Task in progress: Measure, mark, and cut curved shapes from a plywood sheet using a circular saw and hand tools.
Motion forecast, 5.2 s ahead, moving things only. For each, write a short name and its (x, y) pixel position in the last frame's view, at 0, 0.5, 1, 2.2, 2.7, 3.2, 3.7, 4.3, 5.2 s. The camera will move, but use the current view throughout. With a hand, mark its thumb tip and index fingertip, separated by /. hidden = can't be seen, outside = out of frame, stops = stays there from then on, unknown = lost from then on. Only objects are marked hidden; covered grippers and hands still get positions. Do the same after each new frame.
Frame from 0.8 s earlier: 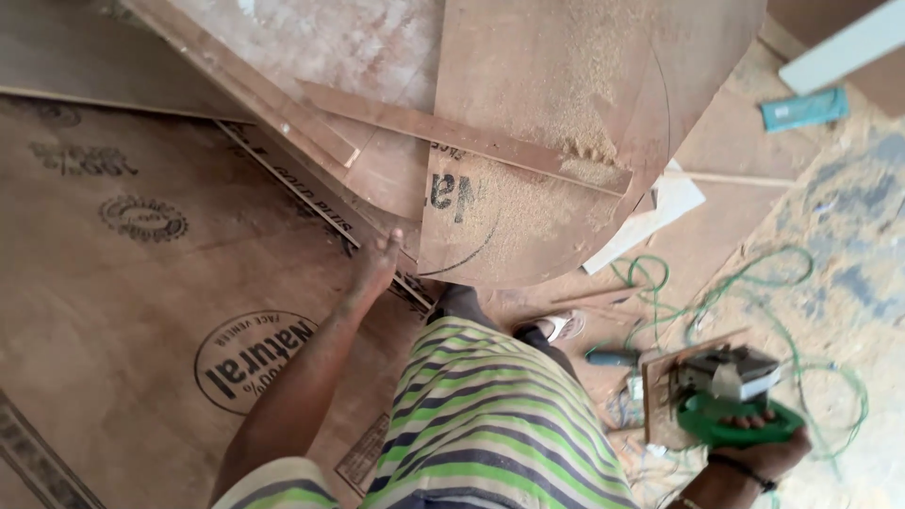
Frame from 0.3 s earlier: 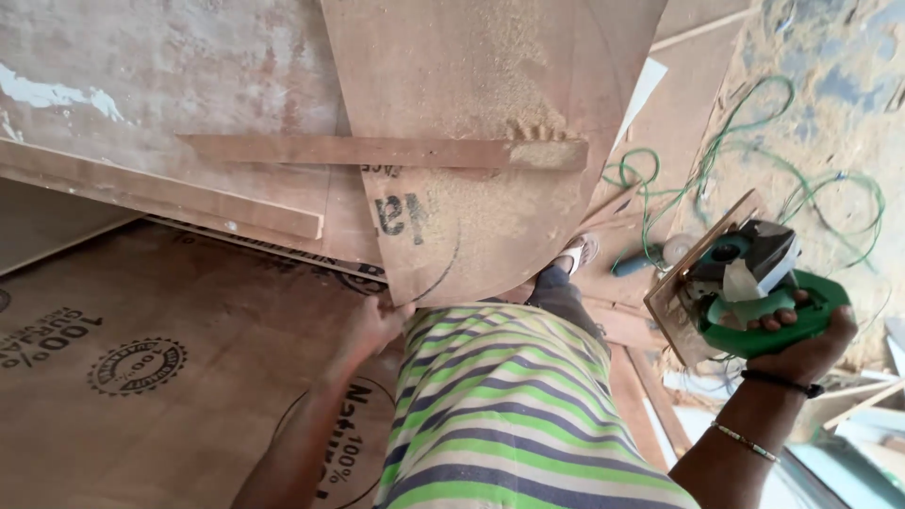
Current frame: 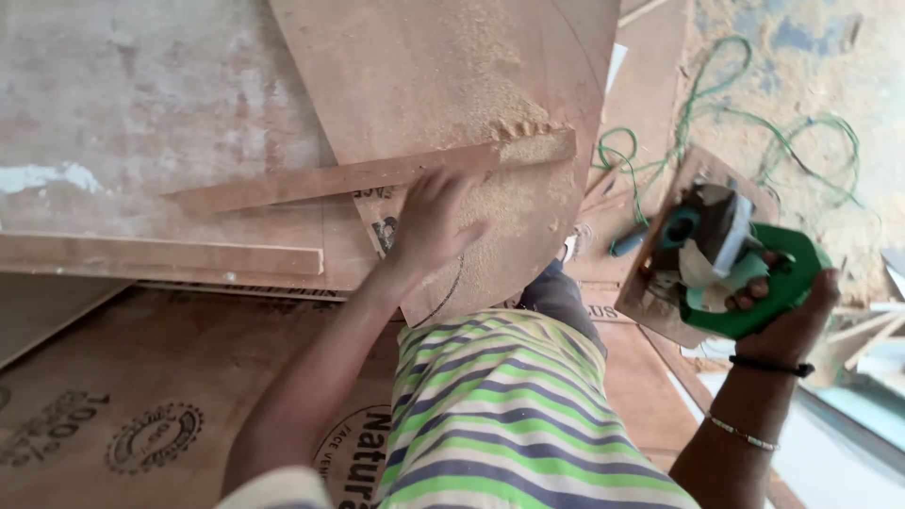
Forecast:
green circular saw with wooden base: (724, 257) (718, 223) (715, 226) (675, 179) (670, 181) (675, 182) (679, 148) (679, 110) outside
curved plywood sheet: (460, 99) (460, 99) (460, 99) (476, 37) (470, 34) (473, 38) (474, 26) (475, 32) (470, 14)
pointed plywood strip: (375, 174) (375, 174) (375, 174) (391, 146) (392, 144) (389, 151) (387, 150) (402, 143) (402, 143)
left hand: (487, 227)/(471, 180) (493, 181)/(477, 123) (368, 314)/(351, 306) (559, 147)/(551, 105) (556, 151)/(547, 114) (561, 142)/(548, 107) (561, 140)/(549, 104) outside outside
right hand: (837, 276)/(773, 269) (842, 254)/(778, 246) (832, 234)/(766, 233) (742, 189)/(689, 189) (743, 196)/(685, 203) (733, 200)/(681, 207) (736, 163)/(682, 174) (738, 132)/(684, 150) outside

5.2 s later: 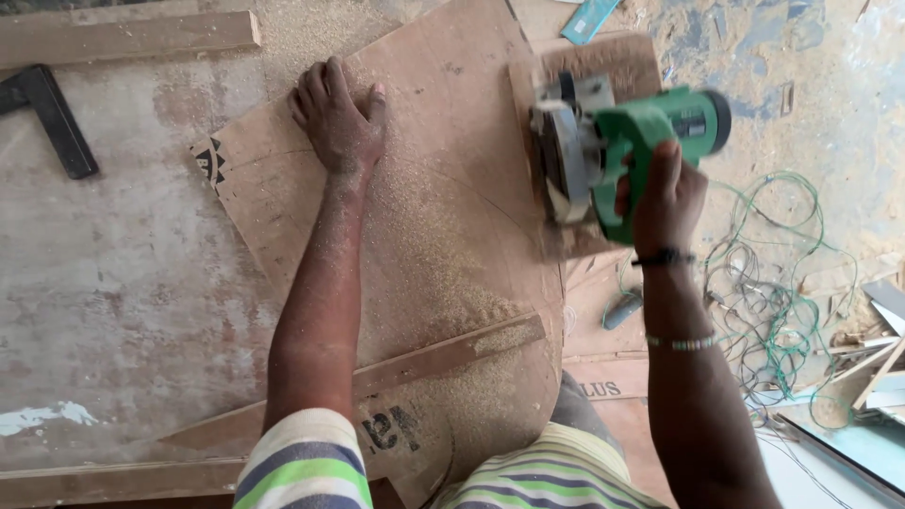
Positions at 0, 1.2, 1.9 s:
green circular saw with wooden base: (611, 147) (665, 350) (618, 330)
curved plywood sheet: (413, 233) (409, 264) (415, 287)
left hand: (379, 85)/(334, 56) (394, 120)/(364, 88) (379, 135)/(345, 108)
right hand: (676, 140)/(627, 164) (752, 379)/(696, 367) (679, 371)/(636, 357)

